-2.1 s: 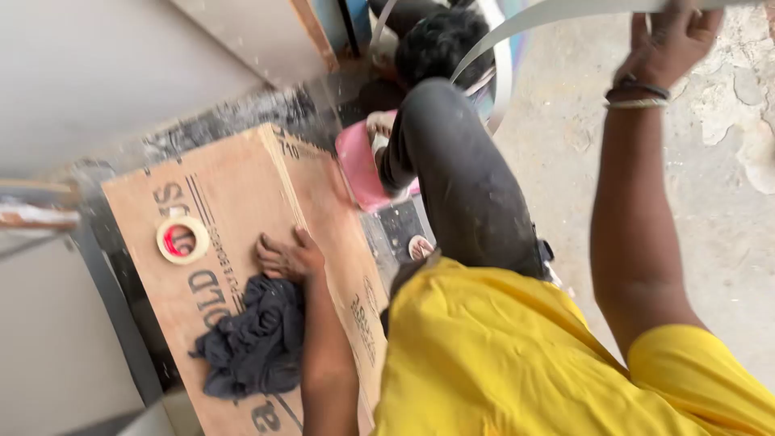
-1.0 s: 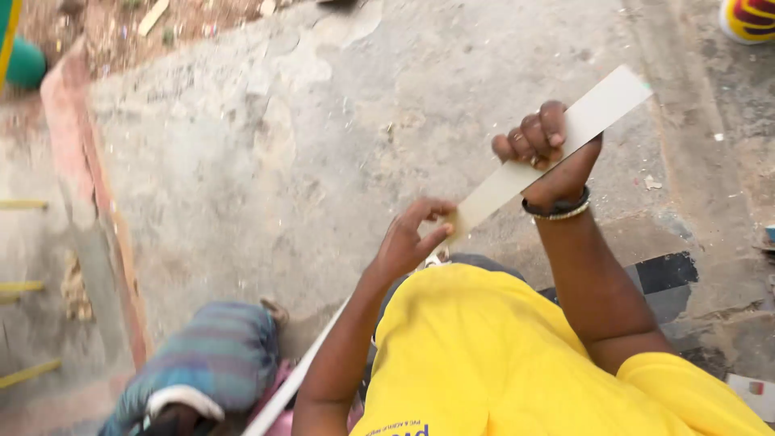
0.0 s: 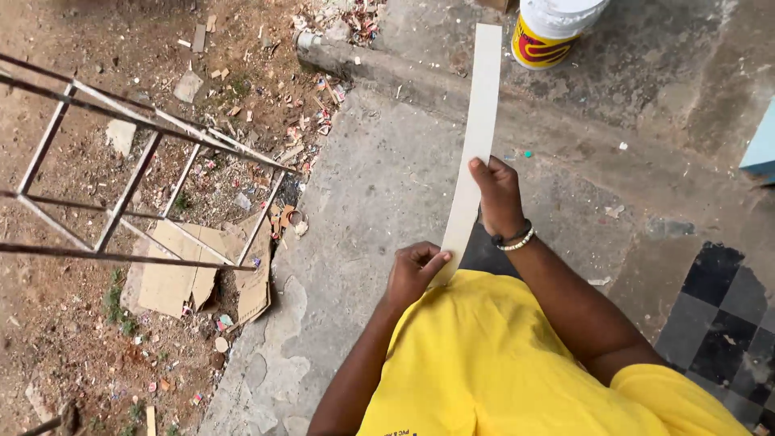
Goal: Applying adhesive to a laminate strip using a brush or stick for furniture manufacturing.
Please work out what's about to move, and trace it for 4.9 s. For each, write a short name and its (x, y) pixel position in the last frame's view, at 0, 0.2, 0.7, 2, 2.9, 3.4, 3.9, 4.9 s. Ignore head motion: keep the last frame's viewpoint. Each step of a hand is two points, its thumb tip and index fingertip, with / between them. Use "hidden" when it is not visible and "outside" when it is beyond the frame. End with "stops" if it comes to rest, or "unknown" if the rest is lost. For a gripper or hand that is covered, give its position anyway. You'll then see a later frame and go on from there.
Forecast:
long off-white laminate strip: (470, 182) (481, 82) outside (608, 46) outside outside outside outside
left hand: (448, 263)/(444, 270) (443, 187)/(441, 195) (413, 36)/(406, 55) (523, 11)/(510, 17) outside/(494, 5) outside outside outside
right hand: (474, 162)/(468, 176) (490, 39)/(482, 43) outside (716, 69)/(687, 75) outside outside outside outside

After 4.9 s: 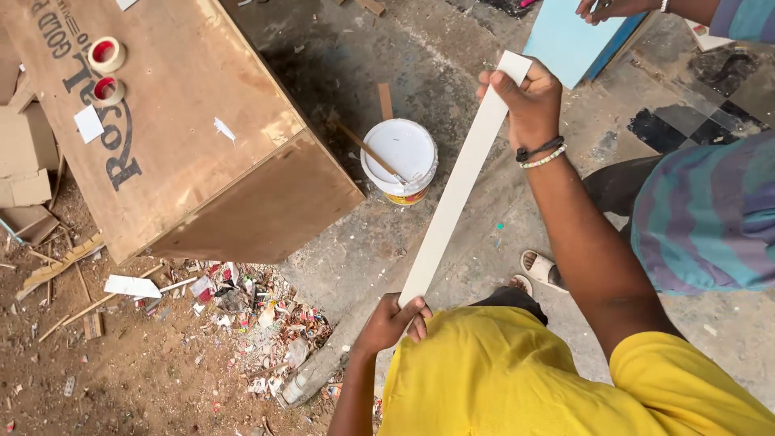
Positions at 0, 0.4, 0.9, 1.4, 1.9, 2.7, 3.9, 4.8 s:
long off-white laminate strip: (458, 190) (452, 192) (493, 189) (524, 138) (468, 174) (466, 158) (515, 385) (416, 248)
left hand: (421, 299)/(425, 316) (432, 259)/(439, 269) (455, 248)/(459, 262) (445, 227)/(438, 254) (434, 220)/(445, 236) (384, 276)/(396, 303) outside (468, 334)/(467, 351)
right hand: (496, 76)/(497, 67) (431, 215)/(425, 208) (644, 122)/(612, 119) (511, 153)/(479, 160) (455, 199)/(430, 211) (453, 163)/(432, 163) (417, 9)/(404, 24) (421, 238)/(415, 245)

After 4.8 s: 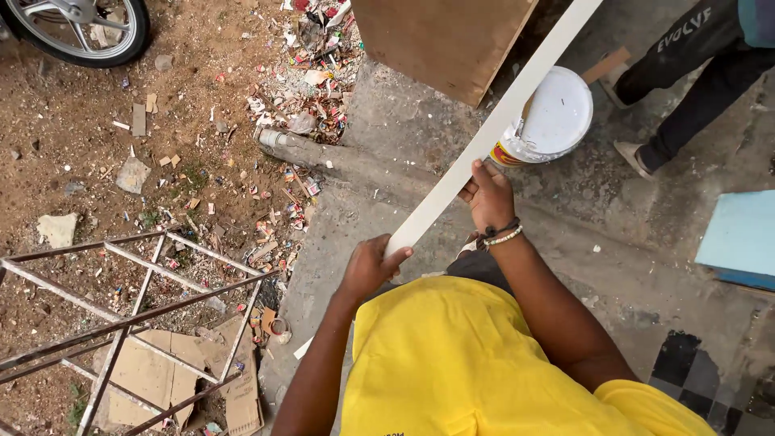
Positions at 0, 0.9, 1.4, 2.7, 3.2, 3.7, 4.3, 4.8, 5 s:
long off-white laminate strip: (466, 163) (472, 164) (475, 112) (525, 73) (517, 90) (512, 102) (505, 105) (565, 114) (584, 123)
glue-tipped wooden stick: (530, 103) (530, 103) (530, 103) (530, 103) (530, 103) (572, 70) (575, 154) (695, 40) (748, 30)
left hand: (410, 249)/(393, 256) (469, 192)/(468, 192) (463, 141)/(464, 153) (509, 104)/(506, 120) unknown
right hand: (479, 163)/(467, 162) (492, 129)/(477, 137) (596, 134)/(586, 140) (559, 120)/(560, 124) (538, 72)/(531, 68) (598, 89)/(604, 88) (569, 171)/(553, 173) (617, 89)/(619, 83) (646, 74)/(653, 70)

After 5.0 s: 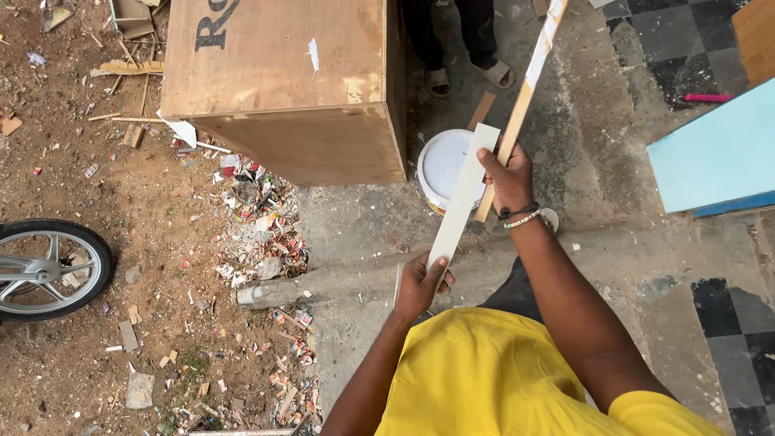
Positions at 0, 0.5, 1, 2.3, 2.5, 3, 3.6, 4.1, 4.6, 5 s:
long off-white laminate strip: (461, 203) (462, 205) (422, 219) (519, 212) (516, 215) (496, 251) (491, 240) (494, 259) (455, 269) (456, 262)
glue-tipped wooden stick: (522, 103) (532, 108) (508, 152) (543, 183) (537, 169) (560, 144) (555, 169) (565, 192) (578, 185) (577, 187)
round white bucket lid: (453, 168) (453, 168) (453, 168) (453, 168) (453, 168) (453, 168) (462, 169) (457, 191) (372, 98) (278, 27)
left hand: (443, 258)/(450, 264) (436, 258)/(446, 268) (412, 258)/(424, 266) (515, 257)/(521, 260) (506, 245)/(507, 251) (456, 237)/(458, 238) (426, 183)/(419, 185) (412, 196)/(405, 198) (327, 145)/(325, 155) (294, 84)/(298, 97)
right hand: (480, 152)/(487, 142) (503, 135)/(499, 145) (496, 185)/(491, 198) (516, 229)/(516, 230) (518, 216)/(520, 223) (537, 193)/(537, 203) (537, 204)/(536, 215) (545, 221)/(543, 233) (547, 216)/(545, 225) (541, 221)/(541, 231)

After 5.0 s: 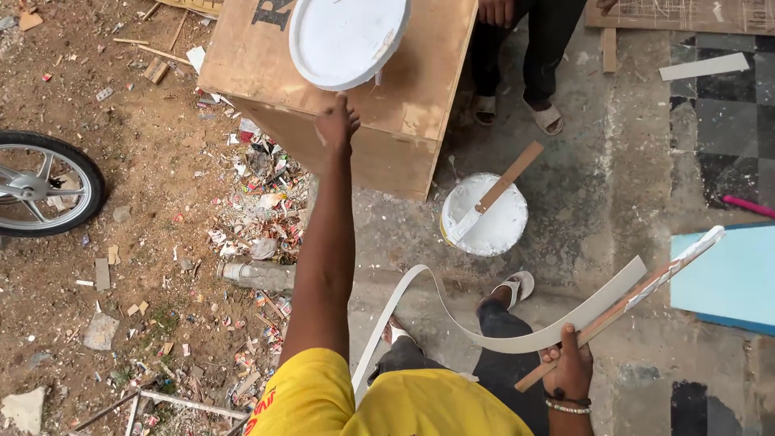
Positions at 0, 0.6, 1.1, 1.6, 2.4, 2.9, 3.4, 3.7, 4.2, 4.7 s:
long off-white laminate strip: (466, 334) (471, 293) (393, 289) (450, 234) (469, 237) (466, 227) (459, 224) (458, 220) (457, 227) (486, 220)
glue-tipped wooden stick: (620, 308) (548, 232) (587, 263) (521, 239) (514, 253) (516, 270) (518, 273) (519, 268) (525, 265) (550, 258)
round white bucket lid: (349, 30) (282, 26) stops
left hand: (350, 99)/(350, 114) (435, 340)/(437, 349) (379, 321)/(391, 324) (434, 266)/(440, 269) (457, 264)/(463, 267) (453, 258)/(457, 261) (448, 251)/(452, 253) (445, 252)/(451, 255) (449, 257)/(454, 257) (469, 261)/(476, 259)
right hand: (569, 325)/(564, 333) (494, 275)/(498, 277) (575, 288)/(587, 284) (532, 249)/(532, 240) (520, 268)/(523, 262) (527, 303)/(529, 293) (531, 296)/(522, 290) (533, 287)/(522, 296) (531, 290)/(523, 290) (563, 288)/(549, 272)

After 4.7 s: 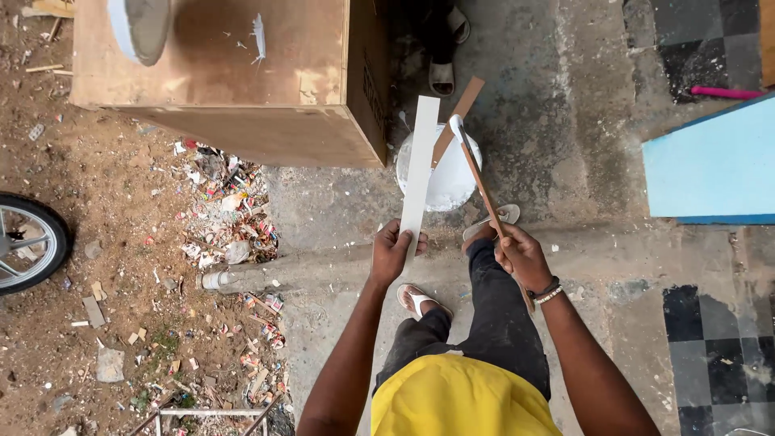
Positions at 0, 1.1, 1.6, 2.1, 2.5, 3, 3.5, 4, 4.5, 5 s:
long off-white laminate strip: (417, 184) (402, 200) (426, 143) (440, 96) (449, 117) (443, 113) stops
glue-tipped wooden stick: (490, 208) (475, 178) (495, 141) (518, 74) (530, 93) (506, 107) (501, 124) (522, 95) (534, 71) (537, 46)
left hand: (408, 231)/(415, 226) (397, 220)/(410, 215) (426, 163)/(436, 160) (436, 123)/(442, 118) (444, 138)/(450, 134) (444, 137)/(450, 133) (444, 129)/(448, 121) (441, 134)/(448, 128) (439, 137)/(447, 132) (442, 141)/(449, 135)
right hand: (507, 237)/(493, 223) (500, 224)/(501, 200) (530, 189)/(529, 170) (569, 97)/(544, 111) (566, 126)/(554, 104) (554, 140)/(537, 125) (533, 163)/(531, 137) (561, 127)/(561, 96) (569, 105)/(569, 73) (574, 99)/(576, 65)

